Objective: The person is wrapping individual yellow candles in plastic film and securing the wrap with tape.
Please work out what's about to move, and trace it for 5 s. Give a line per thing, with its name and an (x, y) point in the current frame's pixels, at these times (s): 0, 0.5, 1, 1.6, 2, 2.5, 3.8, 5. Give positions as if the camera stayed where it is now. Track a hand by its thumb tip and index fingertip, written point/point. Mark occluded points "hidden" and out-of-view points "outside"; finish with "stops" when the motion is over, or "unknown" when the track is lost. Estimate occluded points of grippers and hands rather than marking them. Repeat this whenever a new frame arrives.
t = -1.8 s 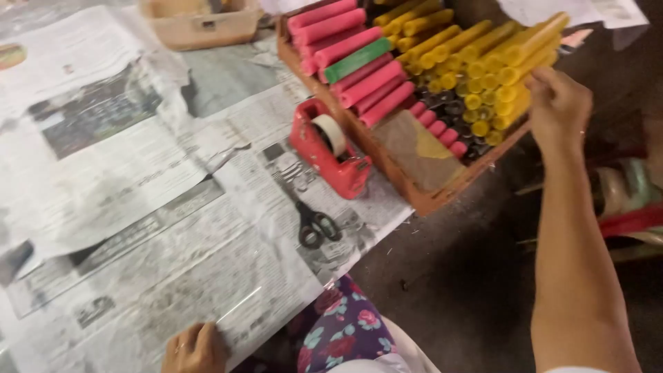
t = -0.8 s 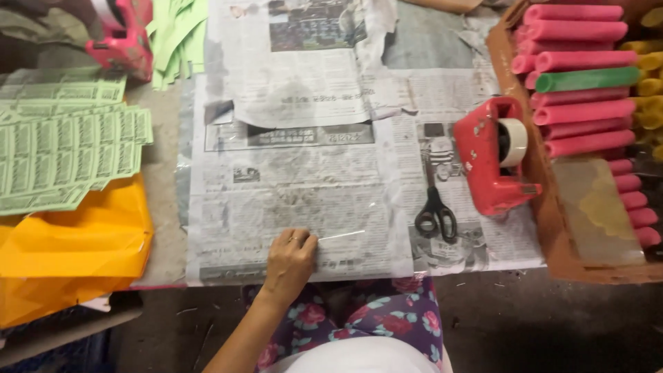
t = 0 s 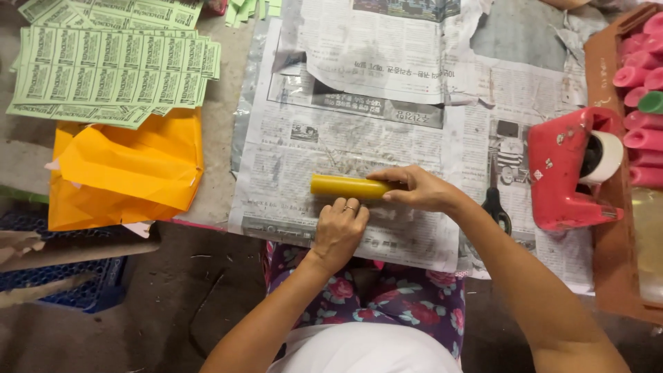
yellow candle: (354, 186) (352, 194) (361, 194) (366, 193) (355, 188) (356, 187) (374, 194) (372, 189)
left hand: (361, 210)/(361, 217) (351, 209)/(353, 219) (354, 202)/(353, 213) (357, 203)/(357, 191) (333, 197)/(337, 177) (334, 193)/(340, 176) (356, 197)/(360, 189) (357, 193)/(362, 184)
right hand: (385, 199)/(367, 176) (373, 206)/(369, 187) (374, 202)/(367, 189) (378, 205)/(379, 190) (382, 200)/(378, 186) (384, 198)/(379, 185) (607, 208)/(612, 192) (562, 246)/(579, 235)

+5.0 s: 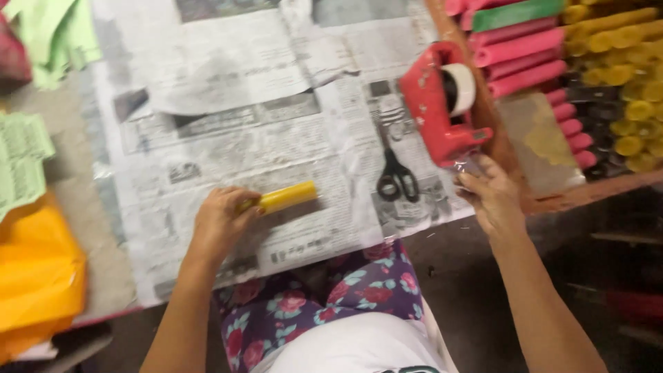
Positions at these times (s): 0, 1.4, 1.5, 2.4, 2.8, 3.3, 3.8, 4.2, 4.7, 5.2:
yellow candle: (272, 201) (263, 203) (265, 202) (265, 208) (260, 211) (272, 201) (269, 194) (272, 192) (277, 187) (281, 188)
clear plastic film sheet: (275, 199) (262, 201) (264, 200) (264, 203) (261, 205) (272, 199) (269, 194) (272, 192) (277, 187) (281, 188)
left hand: (259, 211)/(261, 200) (259, 209)/(259, 201) (260, 209)/(259, 200) (267, 194)/(257, 167) (261, 189)/(264, 187) (265, 217)/(265, 180) (257, 209)/(257, 194) (256, 208)/(264, 190) (250, 200)/(263, 185) (251, 207)/(264, 186)
right hand: (459, 179)/(470, 163) (272, 207)/(263, 186) (275, 209)/(263, 185) (281, 216)/(269, 196) (269, 209)/(271, 199) (277, 210)/(269, 177) (286, 196)/(278, 184) (286, 194)/(279, 179) (510, 135)/(512, 122) (477, 128)/(480, 109)

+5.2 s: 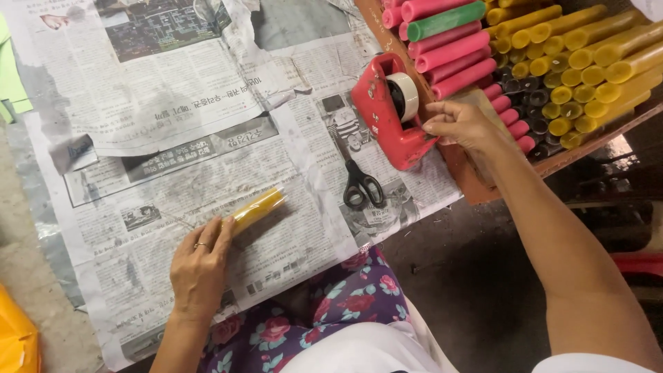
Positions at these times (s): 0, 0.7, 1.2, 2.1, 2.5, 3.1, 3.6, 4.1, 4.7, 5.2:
yellow candle: (247, 216) (246, 215) (234, 213) (230, 220) (226, 214) (222, 218) (216, 226) (217, 229) (203, 198) (213, 191)
clear plastic film sheet: (247, 216) (246, 215) (234, 213) (230, 220) (226, 214) (222, 218) (216, 226) (217, 229) (205, 201) (214, 194)
piece of clear tape: hidden (433, 139) (268, 182) hidden hidden hidden hidden hidden hidden hidden
left hand: (219, 240)/(228, 217) (219, 233)/(228, 217) (222, 239)/(227, 224) (221, 244)/(229, 229) (211, 243)/(221, 219) (211, 242)/(218, 222) (205, 244)/(201, 240) (181, 284)/(145, 275) (234, 202)/(150, 165) (223, 204)/(155, 155)
right hand: (427, 129)/(426, 110) (429, 157)/(431, 140) (282, 213)/(278, 177) (236, 211)/(244, 176) (241, 214)/(237, 174) (227, 215)/(222, 192) (241, 221)/(220, 204) (240, 212)/(227, 205) (216, 210)/(212, 193) (221, 211)/(216, 194)

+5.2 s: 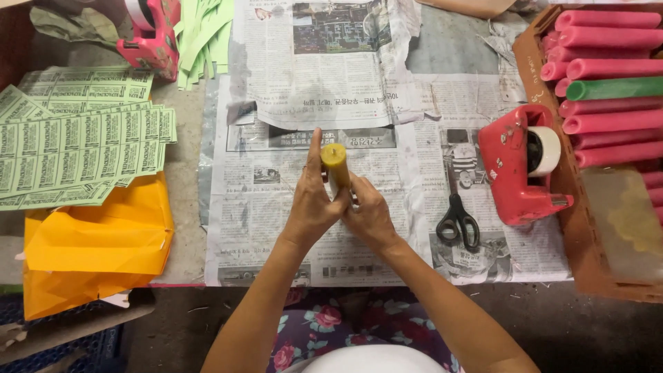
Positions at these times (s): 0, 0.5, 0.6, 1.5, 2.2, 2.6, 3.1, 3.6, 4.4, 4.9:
left hand: (343, 191)/(315, 133) (335, 190)/(336, 144) (338, 188)/(341, 143) (351, 192)/(335, 143) (354, 191)/(336, 146) (345, 188)/(337, 148) (343, 187)/(341, 184) (342, 189)/(329, 145) (341, 183)/(325, 151) (339, 183)/(330, 146)
right hand: (335, 196)/(337, 180) (337, 206)/(343, 170) (352, 202)/(347, 171) (345, 199)/(342, 170) (341, 195)/(342, 171) (344, 190)/(344, 161) (353, 188)/(347, 158) (346, 195)/(353, 155) (353, 182)/(356, 162) (360, 171)/(358, 173)

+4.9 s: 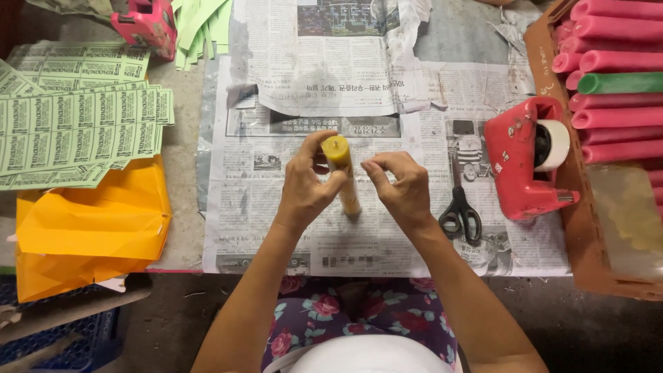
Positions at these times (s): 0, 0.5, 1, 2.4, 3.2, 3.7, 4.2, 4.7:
yellow candle: (343, 172) (345, 177) (345, 182) (360, 181) (365, 177) (368, 177) (367, 174) (363, 171)
clear plastic film sheet: (344, 175) (345, 179) (346, 184) (359, 183) (366, 180) (369, 179) (367, 177) (363, 173)
piece of clear tape: hidden hidden hidden hidden (558, 179) (555, 176) (569, 192) hidden
left hand: (346, 173)/(337, 134) (344, 173)/(342, 139) (351, 172)/(346, 145) (363, 183)/(356, 150) (369, 179)/(359, 148) (371, 178)/(362, 148) (365, 178)/(360, 146) (369, 172)/(358, 142)
right hand: (368, 161)/(365, 163) (357, 169)/(346, 152) (352, 177)/(346, 155) (584, 179)/(584, 151) (574, 190)/(587, 170) (565, 188)/(565, 182) (580, 213)/(575, 212) (513, 232)/(509, 231)

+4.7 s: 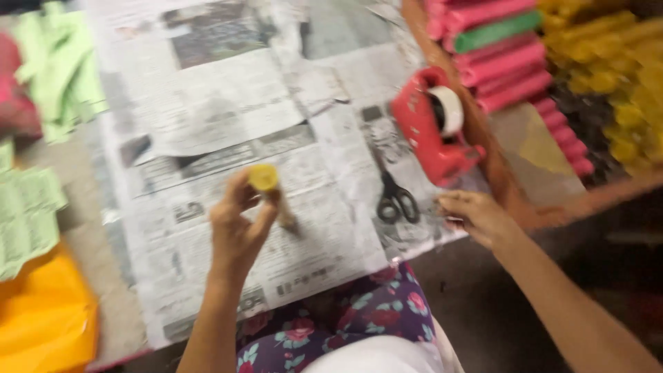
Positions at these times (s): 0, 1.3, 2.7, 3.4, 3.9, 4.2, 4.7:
yellow candle: (273, 196) (260, 189) (260, 198) (264, 205) (276, 195) (279, 197) (281, 197)
clear plastic film sheet: (275, 198) (260, 189) (260, 198) (264, 205) (276, 195) (279, 197) (281, 197)
left hand: (279, 195)/(258, 169) (263, 174)/(250, 140) (271, 198)/(243, 167) (275, 221)/(257, 173) (293, 202)/(273, 174) stops
right hand: (443, 197)/(440, 196) (258, 161)/(257, 146) (284, 216)/(277, 183) (267, 216)/(257, 193) (498, 128)/(493, 121) (473, 143)/(470, 132) (485, 147)/(482, 132)

